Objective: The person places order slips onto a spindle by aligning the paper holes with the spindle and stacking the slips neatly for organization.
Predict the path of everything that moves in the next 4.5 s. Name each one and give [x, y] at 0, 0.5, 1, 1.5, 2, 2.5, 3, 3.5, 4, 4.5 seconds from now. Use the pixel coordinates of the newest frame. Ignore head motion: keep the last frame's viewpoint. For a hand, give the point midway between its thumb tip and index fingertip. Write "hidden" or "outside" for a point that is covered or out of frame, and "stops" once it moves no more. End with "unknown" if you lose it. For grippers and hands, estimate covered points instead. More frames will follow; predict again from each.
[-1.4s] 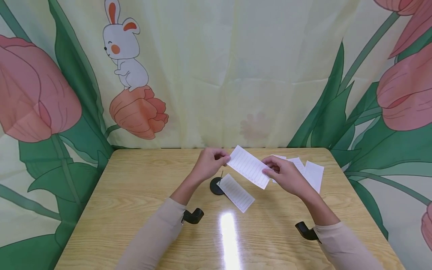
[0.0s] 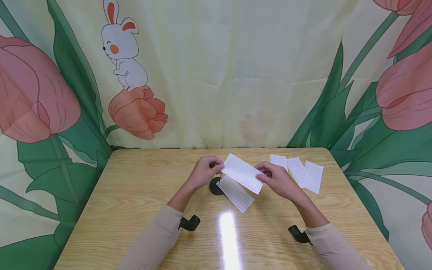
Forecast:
white lined order slip: [243, 173] [243, 174] [242, 175] [241, 179] [239, 184] [237, 189] [236, 192] stops
left hand: [226, 168] [226, 168] [226, 169] [226, 172] [223, 175] [222, 179] [222, 180] [221, 180] [218, 182] [220, 186]
right hand: [258, 174] [258, 175] [257, 176] [256, 180] [253, 188] [251, 194] [251, 197] [253, 197] [266, 196] [291, 188]

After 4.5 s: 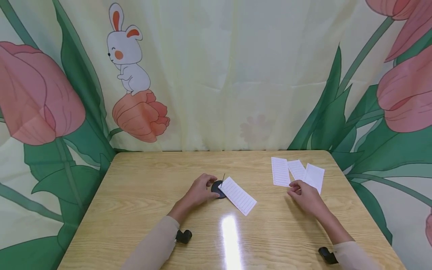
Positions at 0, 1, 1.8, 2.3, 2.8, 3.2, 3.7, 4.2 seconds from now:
white lined order slip: [315, 178] [313, 179] [314, 179] [315, 178] [314, 178] [314, 175] [310, 167] [301, 162]
left hand: [221, 188] [222, 189] [222, 189] [222, 189] [222, 189] [222, 189] [218, 178] [217, 167]
right hand: [293, 191] [324, 188] [327, 188] [328, 190] [328, 187] [330, 182] [325, 173] [316, 167]

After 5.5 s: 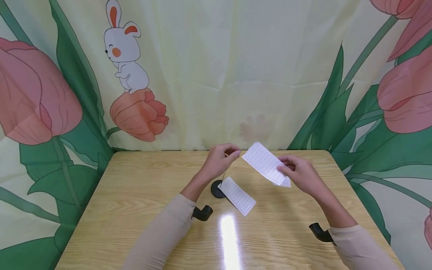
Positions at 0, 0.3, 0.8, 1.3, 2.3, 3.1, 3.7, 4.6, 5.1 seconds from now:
white lined order slip: [265, 163] [259, 165] [251, 169] [246, 175] [245, 178] [244, 178] [241, 186] [238, 193] [238, 195]
left hand: [243, 153] [243, 157] [235, 161] [229, 168] [229, 171] [227, 171] [226, 176] [223, 183] [223, 184]
right hand: [280, 166] [273, 167] [265, 171] [260, 176] [259, 178] [258, 179] [254, 187] [253, 198] [255, 202]

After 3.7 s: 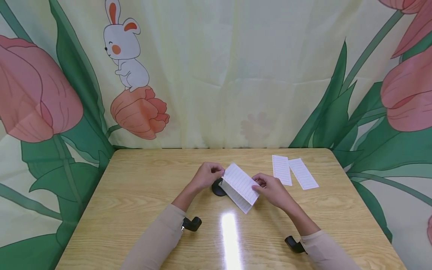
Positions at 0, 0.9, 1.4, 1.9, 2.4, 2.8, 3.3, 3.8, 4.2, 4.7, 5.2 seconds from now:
white lined order slip: [241, 184] [238, 191] [238, 193] stops
left hand: [227, 174] [224, 181] [223, 182] [222, 180] [222, 181] [223, 186] stops
right hand: [254, 185] [253, 196] [255, 199] [259, 197] [272, 187] [284, 185] [303, 178] [314, 178] [317, 182] stops

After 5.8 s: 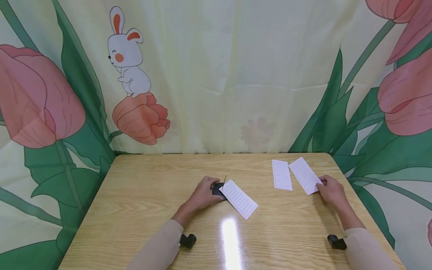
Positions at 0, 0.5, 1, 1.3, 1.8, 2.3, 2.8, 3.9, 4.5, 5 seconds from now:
white lined order slip: [306, 175] [308, 172] [301, 167] [295, 165] [280, 164] [266, 167] [259, 169] [248, 176] [247, 178] [247, 180]
left hand: [224, 190] [222, 183] [222, 175] [225, 172] [234, 165] [241, 161] [240, 161] [230, 170] stops
right hand: [324, 183] [325, 179] [319, 175] [313, 172] [299, 170] [286, 171] [277, 172] [264, 180] stops

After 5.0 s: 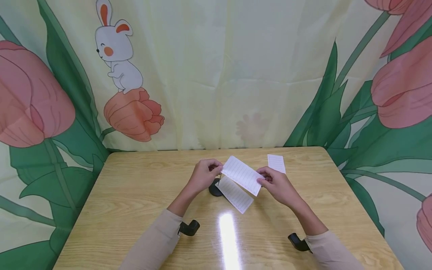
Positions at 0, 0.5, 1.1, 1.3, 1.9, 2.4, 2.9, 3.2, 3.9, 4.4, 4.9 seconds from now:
white lined order slip: [242, 175] [242, 178] [240, 182] [239, 184] [237, 187] [236, 190] [235, 192] stops
left hand: [225, 169] [225, 170] [224, 173] [223, 174] [222, 177] [221, 181] [220, 183] [219, 184] [217, 182] [219, 184] [219, 186]
right hand: [259, 178] [258, 181] [256, 187] [255, 188] [253, 192] [252, 196] [252, 198] [252, 197] [265, 188] [285, 175] [289, 177]

